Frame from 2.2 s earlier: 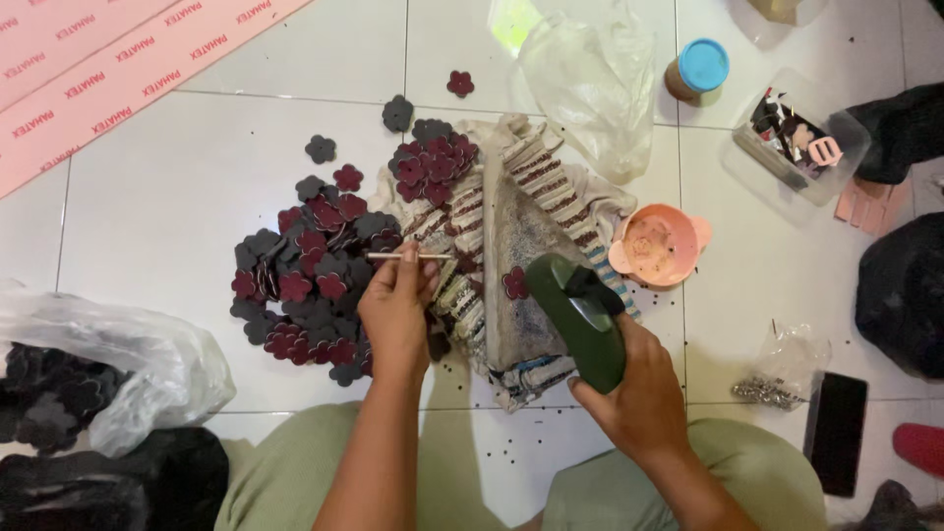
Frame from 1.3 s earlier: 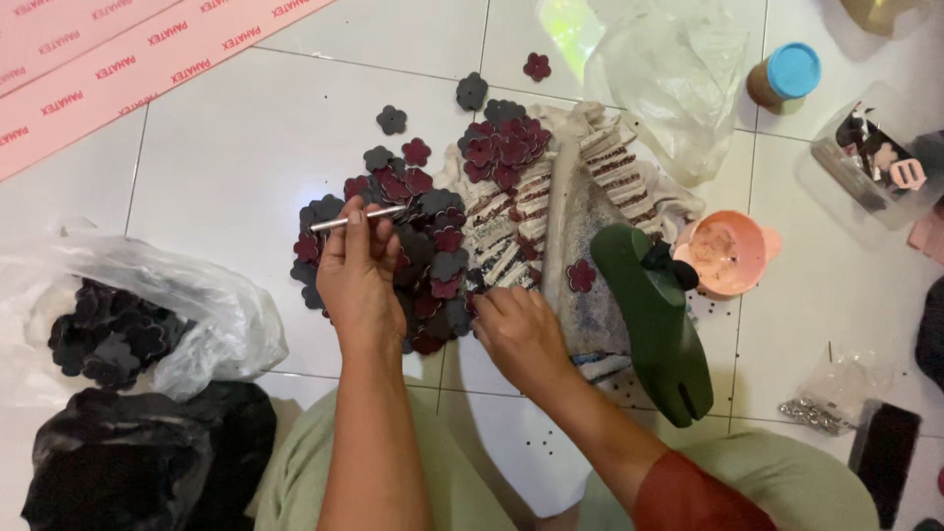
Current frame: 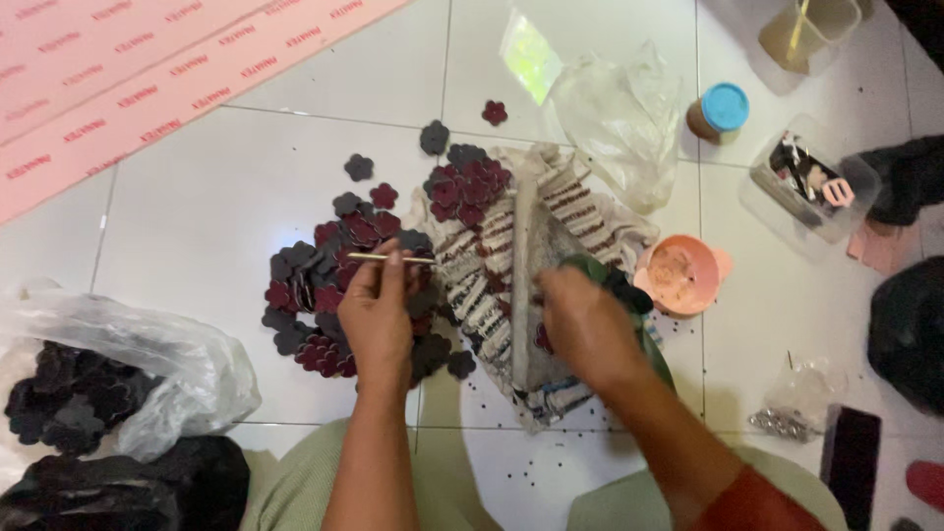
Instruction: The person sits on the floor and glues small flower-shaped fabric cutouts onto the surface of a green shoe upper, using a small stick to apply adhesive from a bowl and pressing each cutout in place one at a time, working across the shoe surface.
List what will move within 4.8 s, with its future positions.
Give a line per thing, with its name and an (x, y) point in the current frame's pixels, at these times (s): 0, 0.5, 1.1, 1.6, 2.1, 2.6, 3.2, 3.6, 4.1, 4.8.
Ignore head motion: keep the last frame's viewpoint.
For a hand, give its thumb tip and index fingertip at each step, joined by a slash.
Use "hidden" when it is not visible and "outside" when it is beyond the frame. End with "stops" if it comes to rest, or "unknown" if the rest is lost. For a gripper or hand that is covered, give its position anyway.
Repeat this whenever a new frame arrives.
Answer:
green shoe last: (622, 307) (626, 330) (626, 315) (620, 318) (688, 341) (812, 382) (800, 395) (642, 348) (642, 326) (605, 337)
thin metal punch stick: (391, 258) (521, 307) (523, 311) (562, 326) hidden hidden hidden hidden (528, 308) (413, 276)
maroon and grey flower cutout: (543, 338) (543, 338) (543, 338) hidden hidden hidden hidden hidden (564, 324) (560, 342)
left hand: (396, 256)/(401, 242) (534, 317)/(541, 310) (526, 320)/(531, 313) (545, 350)/(559, 320) (541, 346)/(563, 323) (550, 341)/(568, 319) (541, 341)/(561, 325) (548, 337)/(555, 321) (542, 323)/(547, 317) (423, 277)/(427, 266)
right hand: (551, 294)/(539, 275) (624, 347)/(682, 296) (603, 364)/(652, 304) (591, 394)/(650, 317) (670, 465)/(726, 383) (688, 472)/(755, 376) (666, 470)/(742, 375) (609, 429)/(665, 361) (610, 362)/(637, 324) (575, 343)/(585, 310)

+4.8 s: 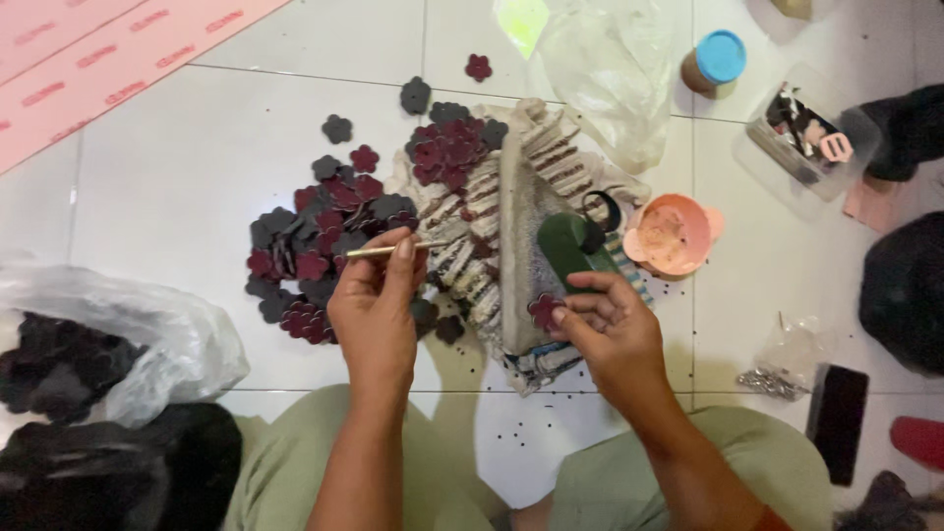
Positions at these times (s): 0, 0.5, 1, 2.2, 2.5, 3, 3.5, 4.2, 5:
green shoe last: (581, 268) (581, 268) (581, 268) (645, 252) (652, 256) (687, 256) (708, 253) (650, 250) (657, 248)
thin metal punch stick: (394, 249) (320, 265) (340, 267) (680, 233) (650, 239) (636, 241) (495, 205) (473, 270) (487, 270)
maroon and grey flower cutout: (544, 311) (501, 248) (459, 186) stops
left hand: (403, 249)/(408, 239) (306, 265)/(320, 249) (331, 261)/(342, 248) (681, 240)/(685, 230) (653, 236)/(660, 231) (639, 238)/(646, 237) (518, 208)/(517, 193) (478, 271)/(478, 260) (494, 270)/(494, 259)
right hand: (560, 312)/(570, 280) (453, 328)/(440, 309) (467, 334)/(460, 328) (556, 316)/(568, 279) (552, 318)/(552, 298) (581, 305)/(575, 287) (567, 308)/(610, 251) (578, 304)/(624, 250) (577, 303)/(628, 250)

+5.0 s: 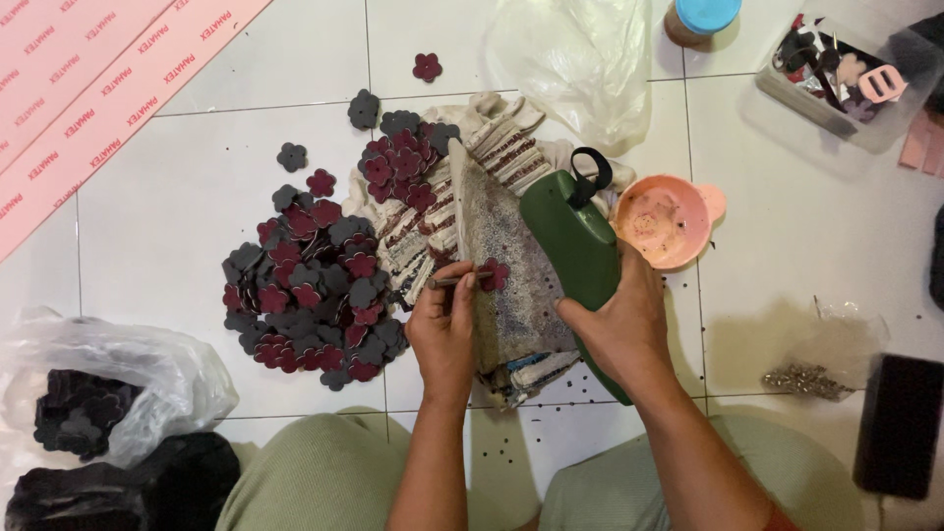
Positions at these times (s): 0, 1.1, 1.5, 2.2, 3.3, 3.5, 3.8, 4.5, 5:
green shoe last: (578, 258) (603, 301) (558, 286) (555, 293) (562, 299) (546, 317) (549, 316) (486, 286) (486, 286)
thin metal punch stick: (462, 279) hidden hidden hidden hidden (498, 264) (415, 269) (372, 318) (301, 290)
left hand: (469, 278)/(469, 266) (497, 282)/(506, 257) (502, 269)/(508, 236) (505, 270)/(511, 234) (502, 260)/(501, 238) (503, 258)/(502, 239) (404, 246)/(420, 236) (368, 314)/(374, 293) (303, 289)/(303, 269)
right hand: (565, 303)/(619, 238) (562, 372)/(608, 261) (574, 357)/(623, 263) (586, 361)/(631, 254) (581, 368)/(626, 273) (574, 373)/(607, 283) (577, 375)/(607, 287) (544, 301)/(526, 257) (523, 290)/(519, 284)

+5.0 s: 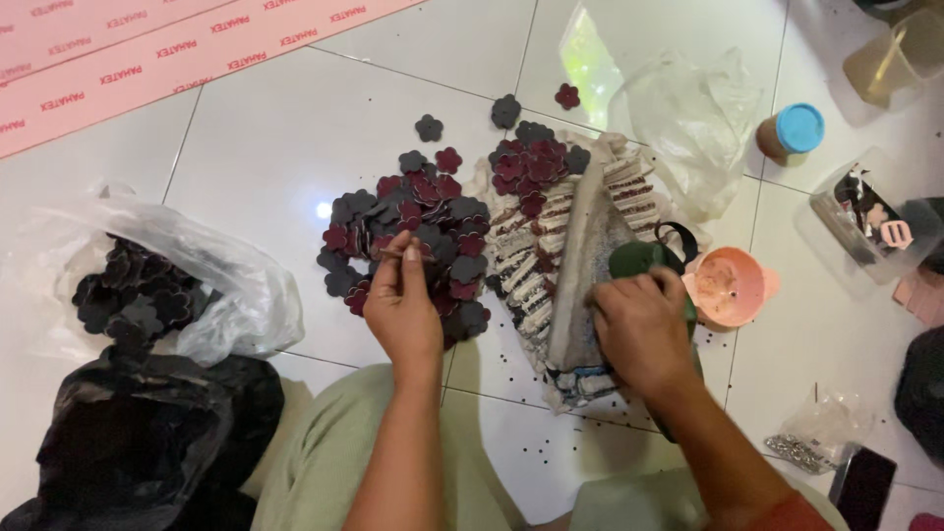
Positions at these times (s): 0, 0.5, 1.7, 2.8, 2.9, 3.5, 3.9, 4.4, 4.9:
green shoe last: (649, 288) (649, 288) (672, 316) (670, 313) (664, 313) (656, 322) outside (825, 338) (678, 309)
thin metal punch stick: (401, 252) (394, 255) (531, 277) (575, 279) (582, 283) hidden hidden hidden hidden
left hand: (408, 252)/(406, 234) (399, 249)/(398, 233) (537, 278)/(538, 265) (579, 287)/(579, 272) (581, 289)/(584, 275) (570, 303)/(588, 281) (574, 303)/(597, 274) (574, 299)/(596, 274) (579, 293)/(588, 273)
right hand: (599, 313)/(595, 307) (490, 271)/(493, 243) (665, 303)/(701, 268) (604, 373)/(683, 308) (613, 376)/(673, 314) (622, 406)/(673, 344) (739, 436)/(826, 341) (665, 416)/(712, 355) (619, 369)/(691, 325)

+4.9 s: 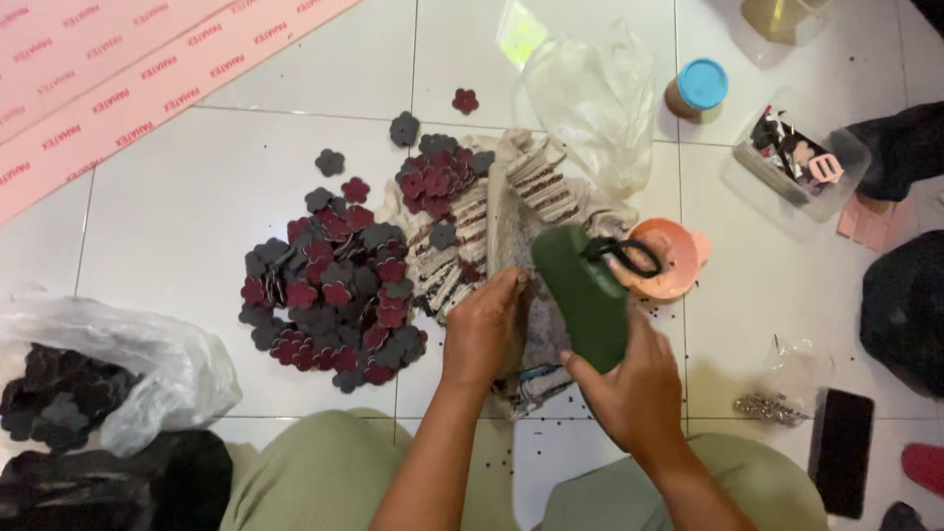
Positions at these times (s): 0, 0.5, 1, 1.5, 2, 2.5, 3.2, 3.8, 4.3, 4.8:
green shoe last: (586, 298) (559, 313) (559, 313) (559, 313) (559, 313) (569, 307) (603, 285) (593, 281) (676, 350) (658, 311)
thin metal punch stick: hidden (491, 301) (379, 317) (278, 301) (337, 284) (460, 296) (476, 305) (507, 297) hidden hidden
maroon and grey flower cutout: hidden (525, 296) (512, 304) (467, 219) stops
maroon and grey flower cutout: hidden hidden hidden (396, 311) (492, 278) (522, 303) (522, 303) (522, 303) hidden hidden
left hand: (514, 294)/(518, 272) (504, 303)/(505, 288) (396, 319)/(395, 316) (271, 298)/(274, 286) (332, 283)/(336, 269) (466, 299)/(464, 285) (485, 310)/(482, 293) (514, 307)/(515, 301) (510, 314)/(517, 300) (519, 310)/(527, 292)
right hand: (569, 362)/(632, 303) (540, 321)/(562, 288) (532, 309)/(536, 284) (415, 327)/(409, 307) (499, 299)/(498, 288) (564, 347)/(609, 305) (573, 323)/(629, 283) (574, 339)/(627, 291) (583, 384)/(641, 309) (619, 397)/(676, 313)

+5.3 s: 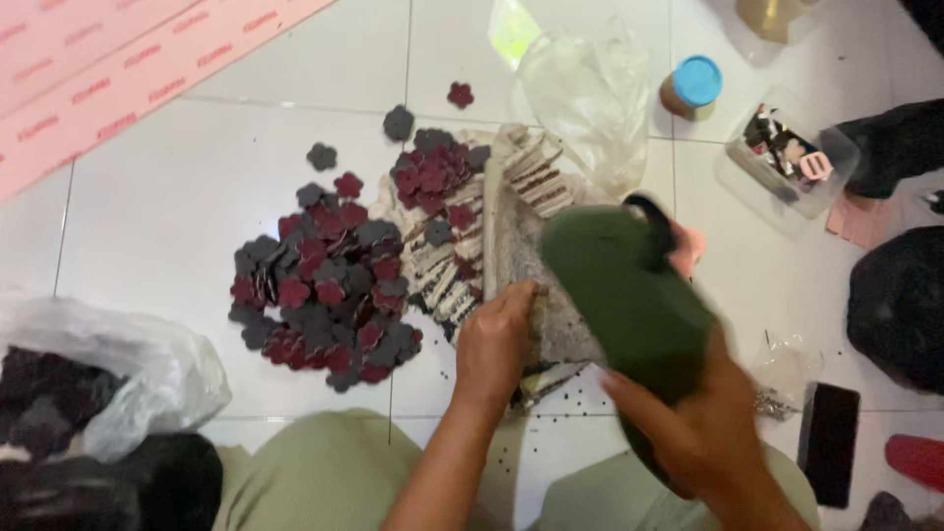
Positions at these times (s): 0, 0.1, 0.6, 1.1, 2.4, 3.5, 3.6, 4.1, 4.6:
green shoe last: (631, 307) (802, 330) (587, 294) (563, 290) (588, 314) stops
thin metal punch stick: hidden hidden hidden (495, 311) (301, 314) (369, 291) (406, 286) (400, 289) (392, 294)
maroon and grey flower cutout: hidden hidden hidden (520, 294) (467, 109) stops
maroon and grey flower cutout: hidden hidden hidden hidden (397, 289) (433, 270) (441, 289) (463, 307) (525, 287)
left hand: (518, 316)/(528, 295) (516, 310)/(529, 286) (518, 299)/(523, 282) (511, 311)/(510, 296) (293, 310)/(301, 295) (369, 285)/(379, 273) (412, 289)/(422, 280) (407, 288)/(413, 278) (390, 284)/(396, 270)
right hand: (628, 395)/(676, 325) (664, 411)/(733, 298) (575, 338)/(626, 286) (556, 323)/(588, 281) (408, 306)/(407, 280) (431, 274)/(439, 258) (450, 293)/(457, 276) (478, 304)/(484, 301) (533, 290)/(541, 288)

